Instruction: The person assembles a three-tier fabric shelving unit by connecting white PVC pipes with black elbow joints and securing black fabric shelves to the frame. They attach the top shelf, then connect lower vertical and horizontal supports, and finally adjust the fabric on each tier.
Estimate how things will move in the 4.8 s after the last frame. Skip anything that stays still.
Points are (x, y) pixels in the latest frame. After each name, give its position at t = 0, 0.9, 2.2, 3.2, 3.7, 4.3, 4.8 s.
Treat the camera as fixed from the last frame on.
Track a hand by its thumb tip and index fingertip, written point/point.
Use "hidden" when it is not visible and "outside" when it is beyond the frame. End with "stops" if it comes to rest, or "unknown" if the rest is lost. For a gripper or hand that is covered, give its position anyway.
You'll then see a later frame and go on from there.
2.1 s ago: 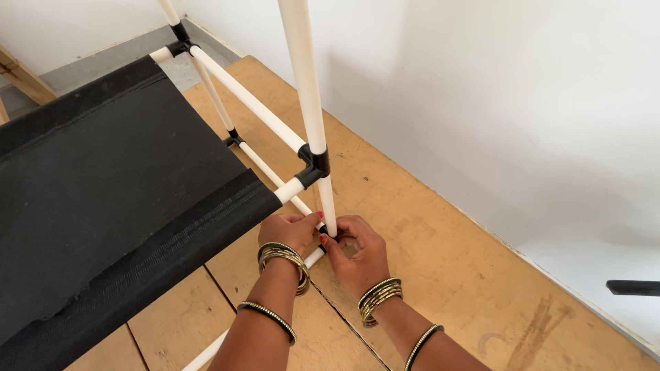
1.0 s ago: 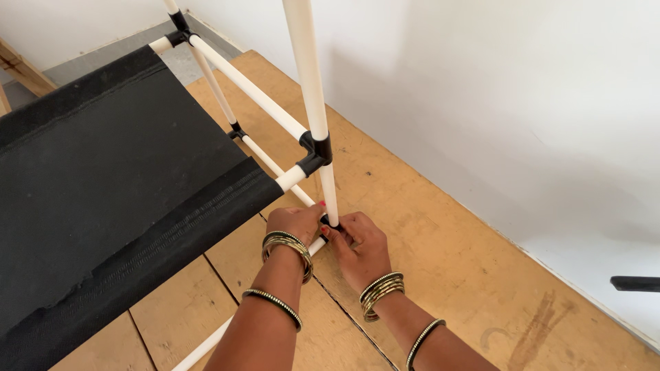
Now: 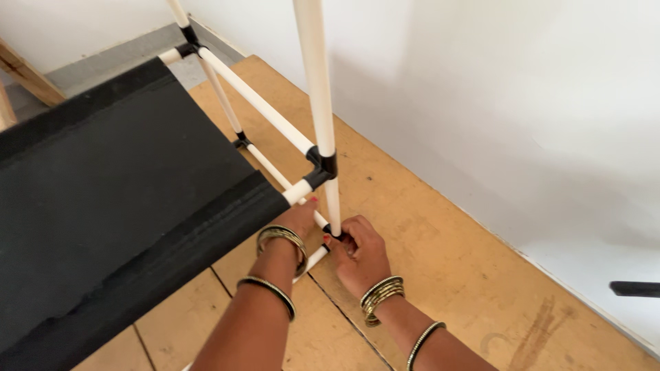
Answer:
white pipe rack with black fabric shelves: (139, 180) (136, 181) (43, 181) stops
left hand: (316, 199)/(309, 219) (310, 206)/(311, 225) (204, 354)/(211, 351) outside unknown
right hand: (328, 240)/(337, 240) (322, 242)/(327, 239) (312, 280)/(322, 237) outside unknown

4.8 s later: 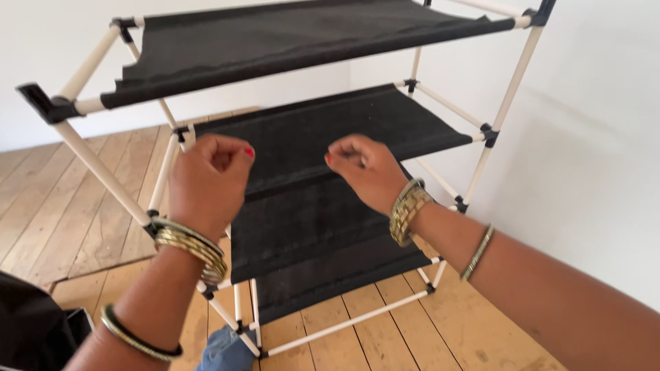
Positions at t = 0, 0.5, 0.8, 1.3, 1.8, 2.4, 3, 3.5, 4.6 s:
white pipe rack with black fabric shelves: (315, 196) (315, 196) (315, 196) (276, 193) (288, 195) (303, 195) (308, 197) (318, 197) (324, 189)
left hand: (248, 151)/(247, 152) (204, 131)/(192, 117) (145, 115)/(114, 85) (131, 128)/(85, 96) (145, 110)/(111, 89) (160, 93)/(117, 56) (165, 115)/(125, 83) (123, 35)/(76, 28) (151, 71)/(153, 57)
right hand: (330, 159)/(331, 154) (296, 95)/(303, 116) (268, 72)/(279, 100) (258, 68)/(262, 91) (279, 49)/(276, 65) (315, 27)/(311, 44) (323, 42)/(321, 45) (337, 62)/(337, 68) (336, 72)/(340, 82)

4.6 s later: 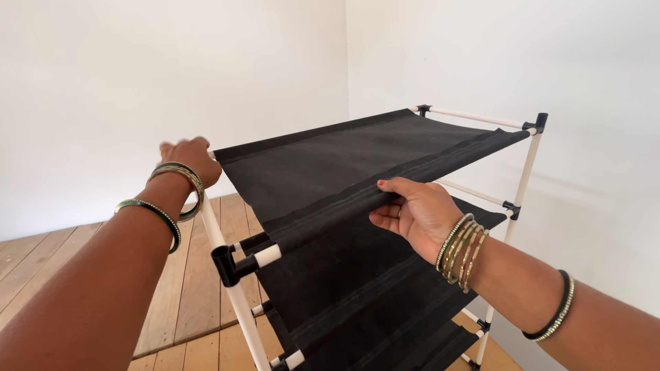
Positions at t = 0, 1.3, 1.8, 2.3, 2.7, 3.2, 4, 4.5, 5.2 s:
white pipe rack with black fabric shelves: (366, 273) (357, 272) (353, 280) (364, 278) (364, 282) (361, 272) (367, 276) (372, 270) (358, 276)
left hand: (207, 166)/(206, 153) (208, 187)/(207, 182) (215, 193)/(215, 205) (235, 192)/(232, 205) (249, 186)/(242, 200) (264, 138)/(267, 153) (287, 148)/(281, 159) (288, 153)/(289, 160) (274, 162)/(268, 174)
right hand: (383, 181)/(387, 190) (423, 145)/(427, 146) (428, 153)/(424, 154) (436, 158)/(428, 162) (442, 158)/(433, 167) (441, 155)/(438, 163) (450, 170)/(449, 171) (450, 158)/(450, 144) (422, 151)/(414, 139)

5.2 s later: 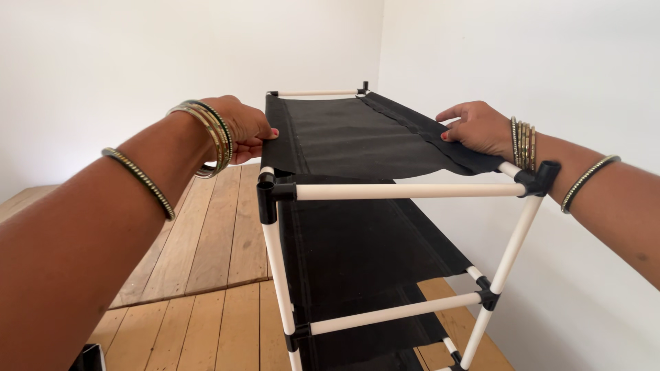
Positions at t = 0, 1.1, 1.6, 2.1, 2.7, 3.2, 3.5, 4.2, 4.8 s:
white pipe rack with black fabric shelves: (361, 263) (366, 264) (362, 262) (372, 263) (353, 249) (359, 244) (364, 238) (360, 230) (366, 230)
left hand: (278, 132)/(269, 143) (269, 113)/(272, 132) (276, 124)/(276, 133) (280, 120)/(280, 129) (300, 132)/(302, 131) (334, 131)/(337, 134) (353, 129)/(353, 136) (275, 141)/(245, 126) (286, 138)/(286, 136)
right hand: (447, 135)/(439, 121) (501, 116)/(488, 117) (439, 214)/(432, 169) (450, 206)/(426, 187) (492, 174)/(477, 162) (514, 152)/(502, 148) (512, 155)/(512, 147) (531, 127)/(499, 128) (488, 164)/(482, 151)

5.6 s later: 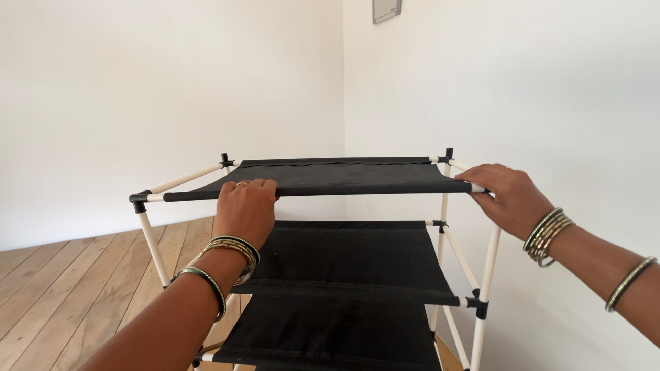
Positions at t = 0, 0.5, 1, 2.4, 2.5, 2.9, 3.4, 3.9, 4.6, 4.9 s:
white pipe rack with black fabric shelves: (335, 283) (335, 286) (339, 288) (348, 293) stops
left hand: (269, 196)/(267, 197) (276, 203)/(272, 205) (280, 207)/(277, 203) (320, 283)/(311, 244) (321, 289)/(312, 251) (325, 311)/(316, 276) (329, 343)/(320, 305) (338, 368)/(330, 330) outside/(345, 354) outside/(352, 369)
right hand: (470, 192)/(459, 179) (476, 185)/(463, 173) (476, 188)/(470, 169) (476, 244)/(509, 191) (475, 247)/(509, 194) (476, 263)/(508, 209) (487, 292)/(515, 241) (497, 326)/(519, 275) (497, 357)/(511, 306) outside/(504, 326)

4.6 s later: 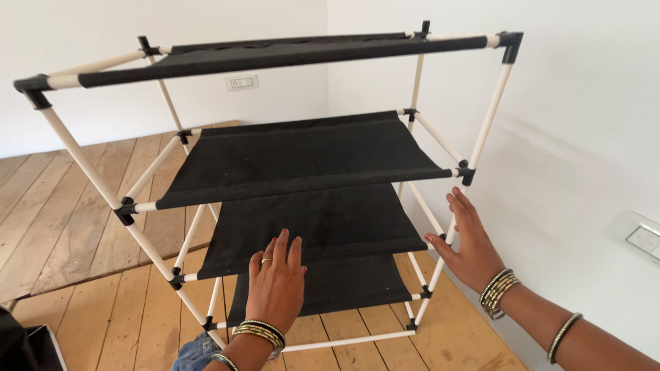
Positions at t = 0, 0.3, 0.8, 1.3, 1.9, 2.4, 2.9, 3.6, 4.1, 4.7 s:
left hand: (304, 269)/(296, 238) (310, 282)/(302, 250) (319, 293)/(311, 263) (332, 321)/(326, 288) (355, 351)/(348, 321) outside/(354, 342) outside/(368, 344) (382, 356)/(372, 337) (396, 341)/(390, 328) (400, 335)/(397, 325)
right hand: (429, 236)/(450, 193) (423, 253)/(441, 211) (417, 269)/(429, 228) (422, 301)/(433, 262) (427, 330)/(435, 299) (417, 339)/(420, 312) (420, 348)/(422, 325) (411, 347)/(414, 326) (421, 335)/(428, 320) (413, 320)/(416, 315)

